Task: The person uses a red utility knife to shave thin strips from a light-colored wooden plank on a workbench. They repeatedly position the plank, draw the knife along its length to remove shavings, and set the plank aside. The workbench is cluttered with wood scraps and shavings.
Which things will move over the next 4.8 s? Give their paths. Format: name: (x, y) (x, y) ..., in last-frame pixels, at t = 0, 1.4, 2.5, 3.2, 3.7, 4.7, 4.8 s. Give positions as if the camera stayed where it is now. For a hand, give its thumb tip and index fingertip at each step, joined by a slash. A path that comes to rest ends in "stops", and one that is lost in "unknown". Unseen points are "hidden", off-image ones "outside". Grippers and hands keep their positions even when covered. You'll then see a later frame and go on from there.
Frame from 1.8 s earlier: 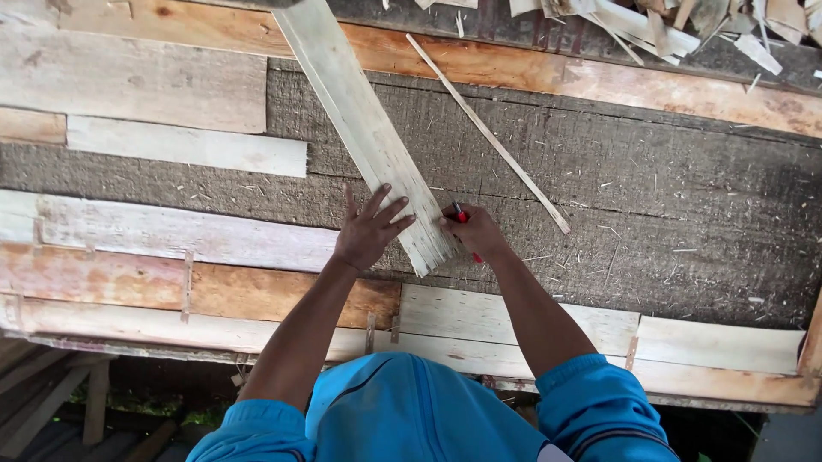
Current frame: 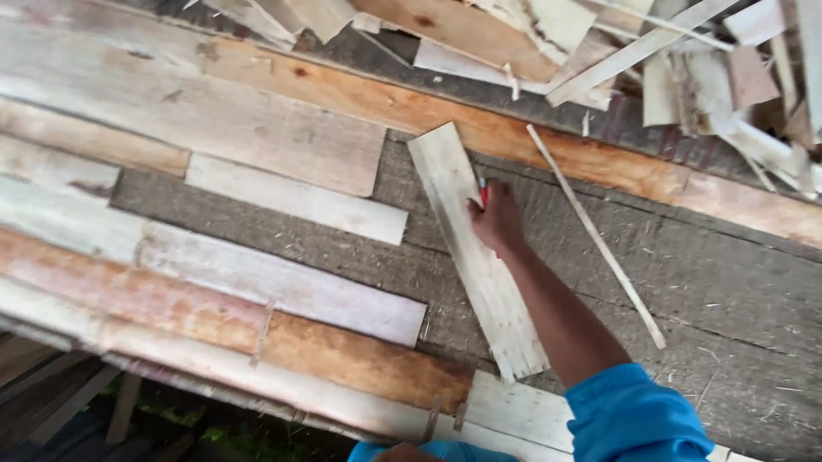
light-colored wooden plank: (477, 253) (468, 253) (465, 251) (464, 248) stops
red utility knife: (485, 199) (478, 205) (485, 223) (499, 253) (505, 271) (514, 292) (516, 293)
left hand: outside (491, 265)/(456, 212) (490, 265)/(456, 214) (490, 266)/(455, 216) (484, 267)/(454, 214) (489, 265)/(453, 213) (491, 264)/(452, 214)
right hand: (470, 200)/(486, 193) (462, 181)/(469, 185) (465, 199)/(468, 208) (480, 225)/(484, 230) (485, 244)/(488, 251) (495, 268)/(499, 272) (498, 271)/(500, 275)

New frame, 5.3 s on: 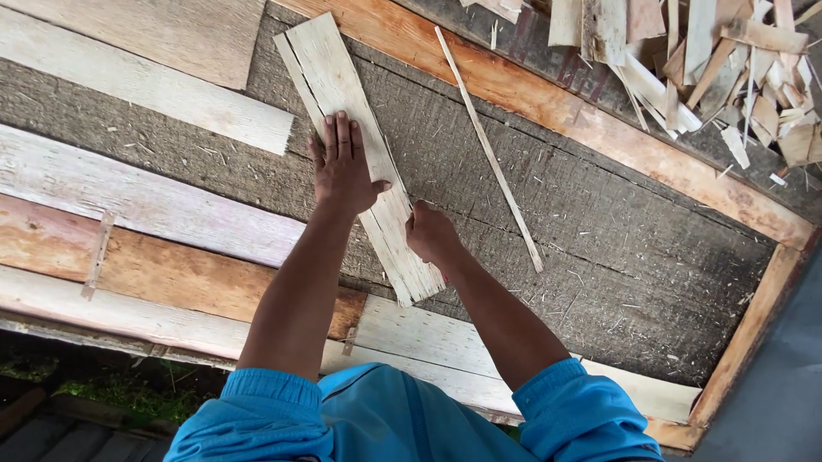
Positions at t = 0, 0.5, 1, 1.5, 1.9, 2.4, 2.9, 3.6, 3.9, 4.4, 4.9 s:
red utility knife: (424, 231) (421, 222) (424, 231) (437, 260) (445, 280) (450, 293) (451, 300) (462, 288) (441, 238) (423, 225) (504, 214)
thin wood sliver: hidden hidden hidden (394, 167) (394, 167) (394, 167) (394, 167) (394, 167) (394, 167) (406, 201) (500, 165)
left hand: (390, 184)/(354, 122) (402, 218)/(400, 178) (405, 214)/(399, 179) (403, 216)/(399, 179) (402, 215)/(397, 179) (401, 214)/(396, 178) (403, 213)/(398, 176) (399, 224)/(399, 183) (394, 233)/(400, 192) stops
right hand: (414, 215)/(413, 221) (412, 217)/(416, 221) (414, 225)/(419, 230) (421, 237)/(424, 242) (426, 254)/(429, 259) (436, 267)/(437, 270) (445, 293)/(447, 296) (447, 289)/(458, 283) (427, 241)/(440, 237) (412, 223)/(422, 226) (497, 213)/(505, 207)

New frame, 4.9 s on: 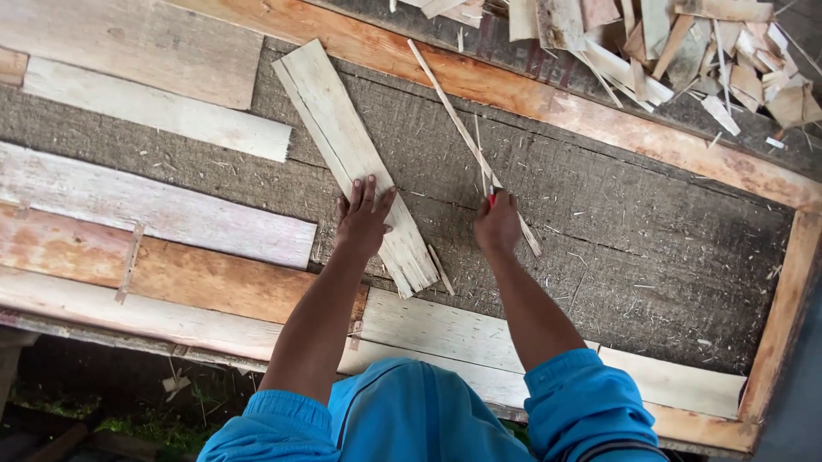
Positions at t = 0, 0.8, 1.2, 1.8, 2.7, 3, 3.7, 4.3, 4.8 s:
red utility knife: (492, 201) (474, 234) (453, 259) (427, 241) (421, 233) (422, 237) (421, 240) (430, 255) (433, 262)
long thin wood strip: (474, 148) (455, 178) (441, 207) (493, 158) stops
thin wood sliver: (480, 154) (463, 186) stops
right hand: (484, 200)/(492, 195) (468, 243)/(474, 233) (447, 265)/(457, 261) (414, 227)/(419, 232) (405, 215)/(412, 217) (405, 222)/(412, 225) (410, 233)/(416, 235) (418, 247)/(423, 251) (423, 253)/(426, 251)

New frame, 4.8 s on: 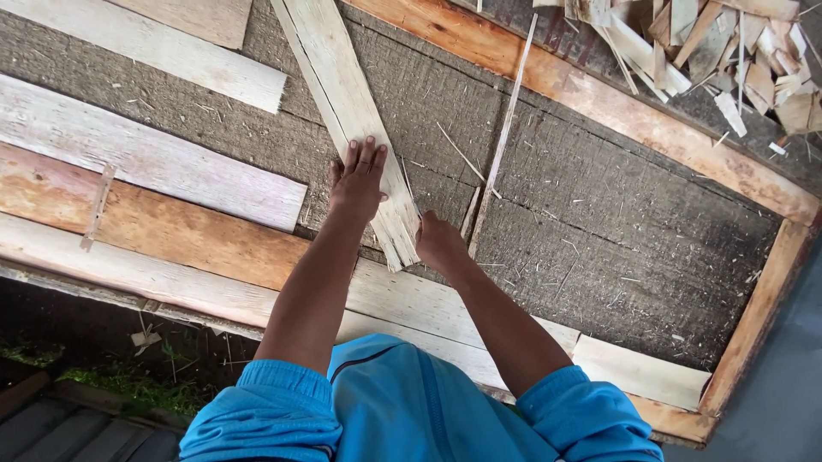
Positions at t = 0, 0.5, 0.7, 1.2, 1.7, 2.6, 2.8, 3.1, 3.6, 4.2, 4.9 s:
light-colored wooden plank: (345, 127) (349, 130) (349, 131) (351, 129) (351, 126) (354, 131) (356, 132) stops
red utility knife: (430, 236) (432, 238) (432, 241) (435, 246) (441, 260) (435, 185) (426, 184) (476, 170) (499, 170) (484, 193) (469, 197)
long thin wood strip: (503, 136) (503, 136) (503, 136) (503, 136) (503, 136) (503, 136) (503, 136) (503, 136) (508, 151) (485, 188) (473, 198)
thin wood sliver: (467, 160) (467, 160) (467, 160) (467, 160) (467, 160) (467, 160) (467, 160) (467, 160) (497, 136) (472, 159) (463, 169)
right hand: (421, 227)/(423, 225) (426, 230)/(428, 231) (423, 235)/(429, 236) (429, 242)/(431, 242) (433, 259)/(438, 261) (420, 186)/(430, 187) (414, 188)/(424, 187) (466, 170)/(476, 171) (492, 180)/(508, 171) (480, 205)/(487, 198) (461, 213)/(474, 206)

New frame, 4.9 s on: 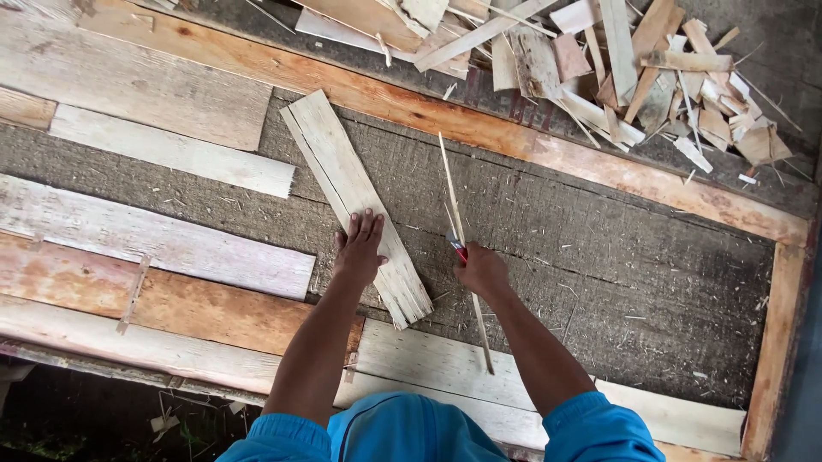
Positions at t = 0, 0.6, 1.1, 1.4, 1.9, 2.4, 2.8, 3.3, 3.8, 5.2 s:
light-colored wooden plank: (357, 210) (361, 214) (353, 217) (361, 228) (273, 227) (103, 176) (86, 193) (115, 194) (111, 184) (100, 178)
red utility knife: (461, 253) (468, 101) (415, 286) (424, 287) (380, 284) (242, 238) (192, 230) (214, 210) (213, 189) (267, 226)
long thin wood strip: (465, 254) (464, 41) (444, 76) stops
left hand: (385, 258)/(381, 216) (387, 260)/(383, 216) (386, 271)/(367, 234) (379, 287)/(355, 260) (295, 284)/(290, 270) (103, 219)/(116, 208) (98, 217)/(105, 214) (115, 217)/(129, 217) (107, 208)/(122, 213) (63, 192)/(17, 148)
right hand: (455, 268)/(467, 261) (465, 112)/(477, 78) (404, 292)/(419, 276) (408, 293)/(418, 290) (370, 295)/(374, 286) (222, 255)/(232, 246) (173, 244)/(188, 238) (203, 218)/(213, 211) (206, 197)/(216, 188) (242, 223)/(263, 222)

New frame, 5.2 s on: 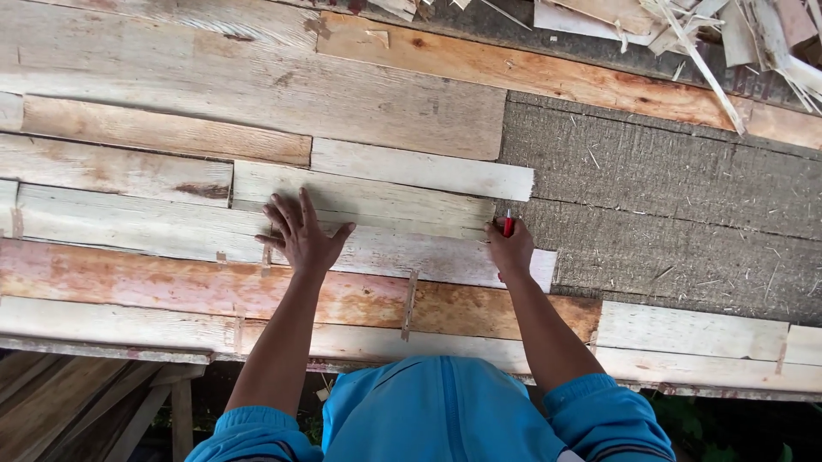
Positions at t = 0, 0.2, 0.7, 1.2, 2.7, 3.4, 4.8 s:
light-colored wooden plank: (363, 204) (364, 203) (368, 204) (367, 205) (364, 204) (365, 205) (343, 182)
red utility knife: (509, 227) (509, 227) (510, 226) (508, 226) (496, 227) (507, 235) (483, 259)
left hand: (352, 226)/(301, 189) (354, 224)/(302, 188) (351, 220)/(302, 187) (348, 222)/(303, 189) (351, 224)/(321, 172) (351, 223)/(320, 176) (324, 190)/(323, 195)
right hand: (486, 227)/(498, 223) (485, 227)/(497, 223) (487, 228)/(498, 226) (485, 228)/(496, 226) (475, 236)/(495, 202) (487, 220)/(494, 217) (503, 218)/(486, 223)

